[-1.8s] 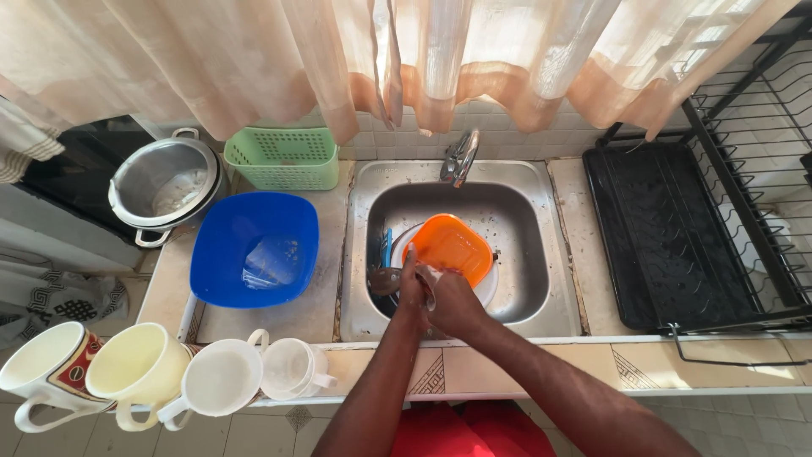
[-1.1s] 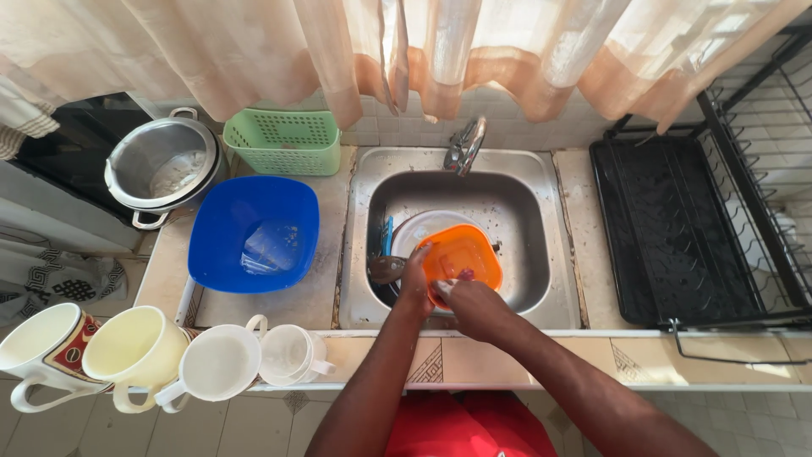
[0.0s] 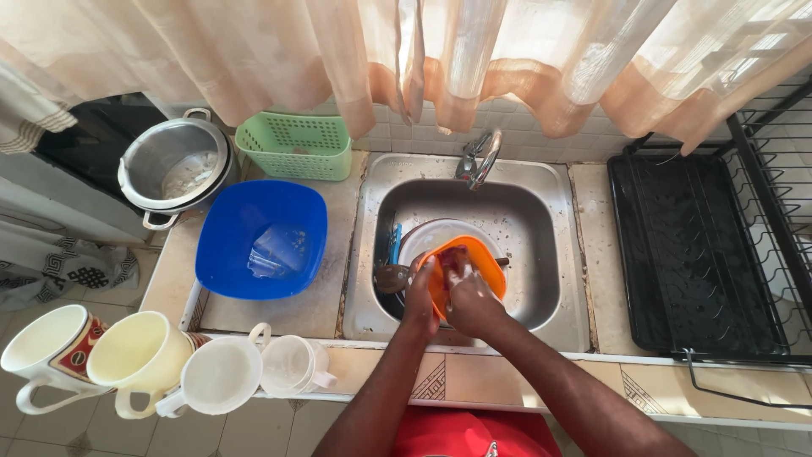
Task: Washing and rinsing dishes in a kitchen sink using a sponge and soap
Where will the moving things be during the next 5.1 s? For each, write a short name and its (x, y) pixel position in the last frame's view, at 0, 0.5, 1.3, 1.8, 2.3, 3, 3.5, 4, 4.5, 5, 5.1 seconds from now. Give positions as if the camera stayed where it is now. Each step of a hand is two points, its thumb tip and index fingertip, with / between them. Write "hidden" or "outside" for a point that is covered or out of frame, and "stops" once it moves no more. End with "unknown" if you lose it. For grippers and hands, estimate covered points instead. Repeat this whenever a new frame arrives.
pink sponge: (454, 261) (459, 294) (454, 294) (450, 278) (462, 258) (467, 299) hidden hidden hidden (463, 299) (465, 296)
left hand: (431, 257)/(430, 251) (431, 258)/(427, 252) (426, 256)/(424, 249) (425, 256)/(423, 247) (434, 253)/(449, 254) (436, 259)/(436, 249) (435, 260)/(434, 250) (445, 256)/(449, 262) (436, 256)/(425, 253) (432, 253)/(444, 261) (432, 258)/(447, 261)
right hand: (449, 303)/(450, 279) (451, 313)/(466, 315) (445, 314)/(458, 318) (432, 307)/(449, 307) (422, 305)/(448, 269) (474, 332)/(465, 323) (454, 321)/(453, 322) (452, 316)/(446, 285) (473, 314)/(469, 313) (457, 325)/(456, 324) (458, 324)/(452, 313)

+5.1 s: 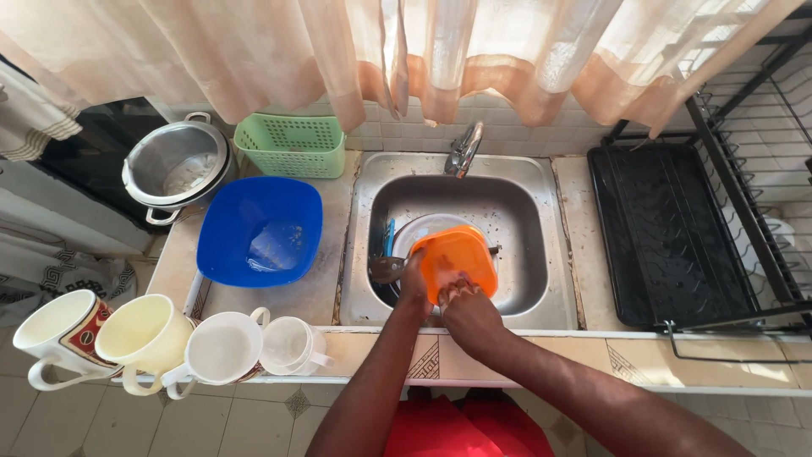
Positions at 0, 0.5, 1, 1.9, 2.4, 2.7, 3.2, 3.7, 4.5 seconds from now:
orange plastic container: (454, 263) (458, 258) (455, 260) (440, 252) (450, 264) (445, 260) (452, 254) (456, 273) (452, 251)
pink sponge: (457, 281) (463, 276) (468, 279) (428, 270) (464, 281) (436, 281) (443, 271) (472, 286) (435, 259)
left hand: (424, 243)/(438, 247) (431, 247)/(427, 241) (429, 265)/(425, 237) (415, 242)/(418, 270) (422, 251)/(427, 246) (423, 243)/(430, 257) (429, 236)/(455, 257) (429, 246)/(431, 242) (424, 237)/(443, 243)
right hand: (452, 307)/(446, 297) (452, 298)/(449, 293) (459, 298)/(462, 303) (436, 297)/(434, 292) (458, 302)/(457, 306) (432, 306)/(434, 313) (440, 302)/(441, 300) (471, 307)/(464, 306) (432, 302)/(433, 300)

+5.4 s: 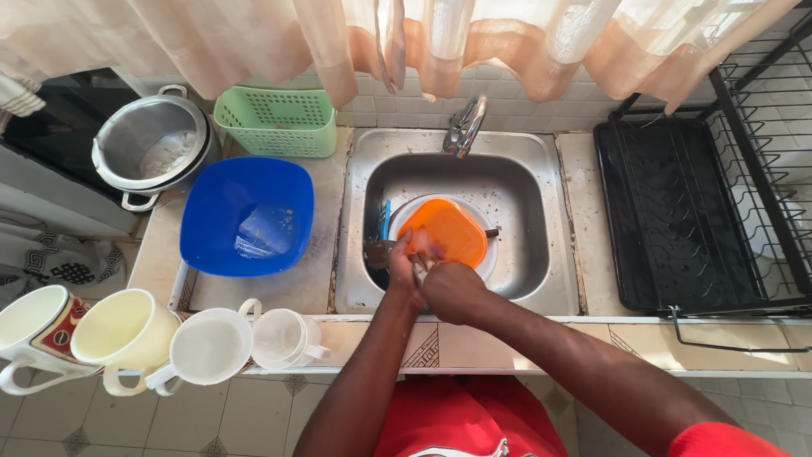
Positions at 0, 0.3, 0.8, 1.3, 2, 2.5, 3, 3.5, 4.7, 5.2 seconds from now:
orange plastic container: (444, 236) (456, 227) (483, 270) (483, 249) (456, 231) (457, 243) (446, 236) (461, 243) (455, 255) (449, 250)
pink sponge: (425, 251) (432, 253) (478, 229) (531, 201) (455, 231) (457, 208) (450, 221) (471, 210) (456, 222) (450, 236)
left hand: (405, 232)/(427, 233) (420, 224)/(434, 239) (470, 249)/(472, 241) (441, 231)/(452, 239) (437, 234)/(447, 225) (444, 239)/(454, 248) (443, 235)/(446, 243) (446, 244)/(449, 265) (452, 247)/(457, 261) (442, 240)/(442, 249)
right hand: (443, 296)/(440, 296) (456, 288)/(450, 276) (485, 274)/(474, 247) (539, 191)/(549, 180) (448, 257)/(445, 259) (448, 206)/(456, 226) (449, 240)/(447, 215) (468, 224)/(469, 220) (458, 231)/(455, 230) (447, 245)/(450, 225)

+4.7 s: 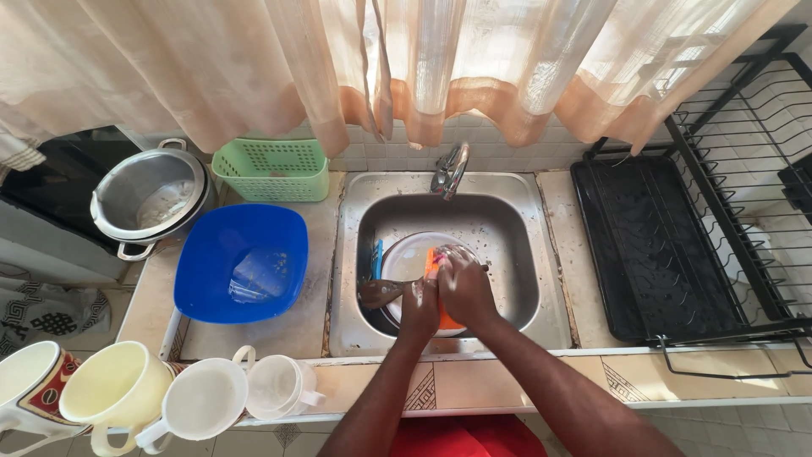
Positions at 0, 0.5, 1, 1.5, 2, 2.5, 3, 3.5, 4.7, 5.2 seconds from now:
pink sponge: (443, 256) (437, 270) (453, 262) (450, 254) (452, 257) (450, 256) (448, 256) (440, 252) (425, 277) (440, 248)
left hand: (440, 280)/(445, 294) (429, 275)/(430, 283) (450, 284)/(456, 305) (448, 274)/(453, 285) (443, 278)/(448, 290) (428, 264)/(439, 274) (443, 285)/(449, 288) (431, 270)/(439, 273) (420, 266)/(429, 273) (435, 262)/(435, 256)
right hand: (444, 265)/(442, 264) (435, 279)/(436, 260) (458, 281)/(452, 261) (455, 260)/(447, 253) (456, 263)/(453, 254) (439, 299)/(429, 277) (442, 274)/(437, 246) (445, 257)/(442, 252) (433, 295)/(420, 278) (443, 252)/(429, 245)

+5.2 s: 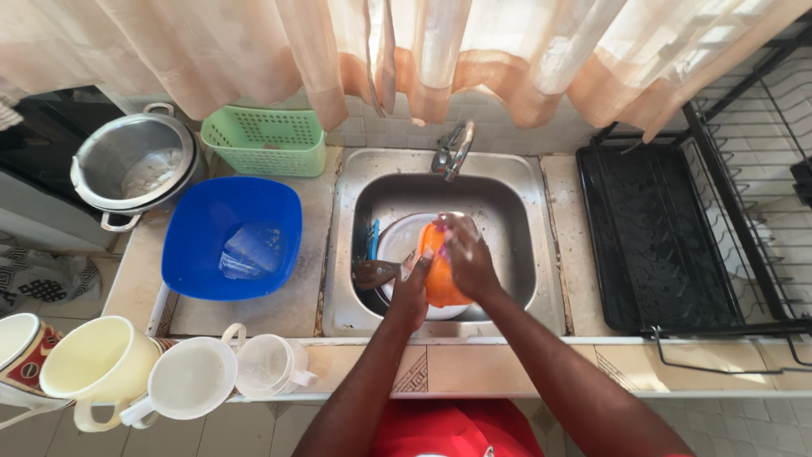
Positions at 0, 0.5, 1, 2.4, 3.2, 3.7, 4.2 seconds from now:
orange plastic container: (443, 265) (449, 266) (429, 261) (435, 281) (431, 255) (449, 268) (457, 274)
pink sponge: (445, 231) (452, 224) (438, 237) (455, 264) (462, 242) (465, 230) (478, 233)
left hand: (439, 246)/(439, 239) (432, 243)/(439, 238) (415, 242)/(436, 238) (402, 246)/(443, 245) (419, 246)/(435, 240) (449, 259)/(461, 257) (460, 267)/(469, 271)
right hand: (448, 236)/(433, 228) (449, 224)/(442, 229) (429, 255)/(438, 217) (445, 284)/(433, 249) (435, 282)/(424, 248) (473, 240)/(461, 223) (481, 236)/(473, 235)

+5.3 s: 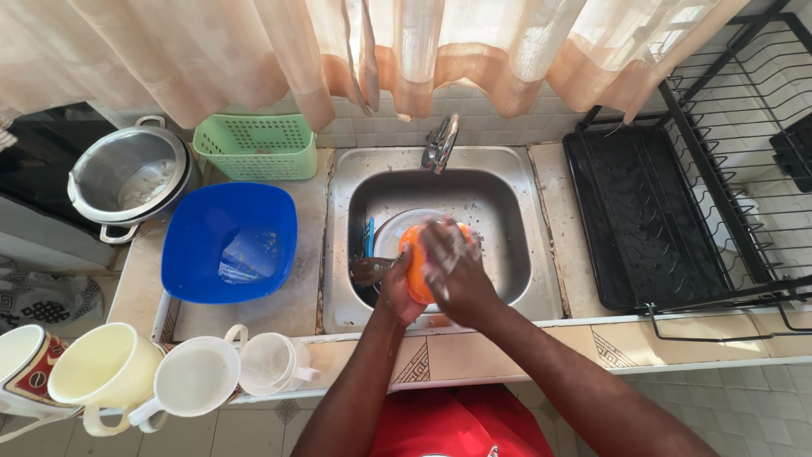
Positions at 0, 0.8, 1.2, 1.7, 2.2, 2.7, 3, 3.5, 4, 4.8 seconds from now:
pink sponge: (438, 254) (439, 242) (454, 220) (443, 222) (432, 225) (454, 225) (474, 242) (449, 217) (456, 225) (465, 228)
left hand: (412, 244)/(434, 237) (421, 245)/(444, 239) (404, 246)/(431, 238) (395, 235)/(427, 225) (411, 242)/(437, 235) (404, 243)/(434, 235) (395, 234)/(427, 226) (411, 238)/(433, 232) (404, 243)/(430, 234) (420, 246)/(440, 241)
right hand: (425, 267)/(418, 234) (435, 253)/(432, 225) (464, 222)/(452, 217) (424, 273)/(425, 232) (425, 229)/(421, 222) (460, 226)/(445, 219) (460, 255)/(464, 223) (416, 236)/(413, 229) (459, 225)/(443, 221) (429, 245)/(443, 227)

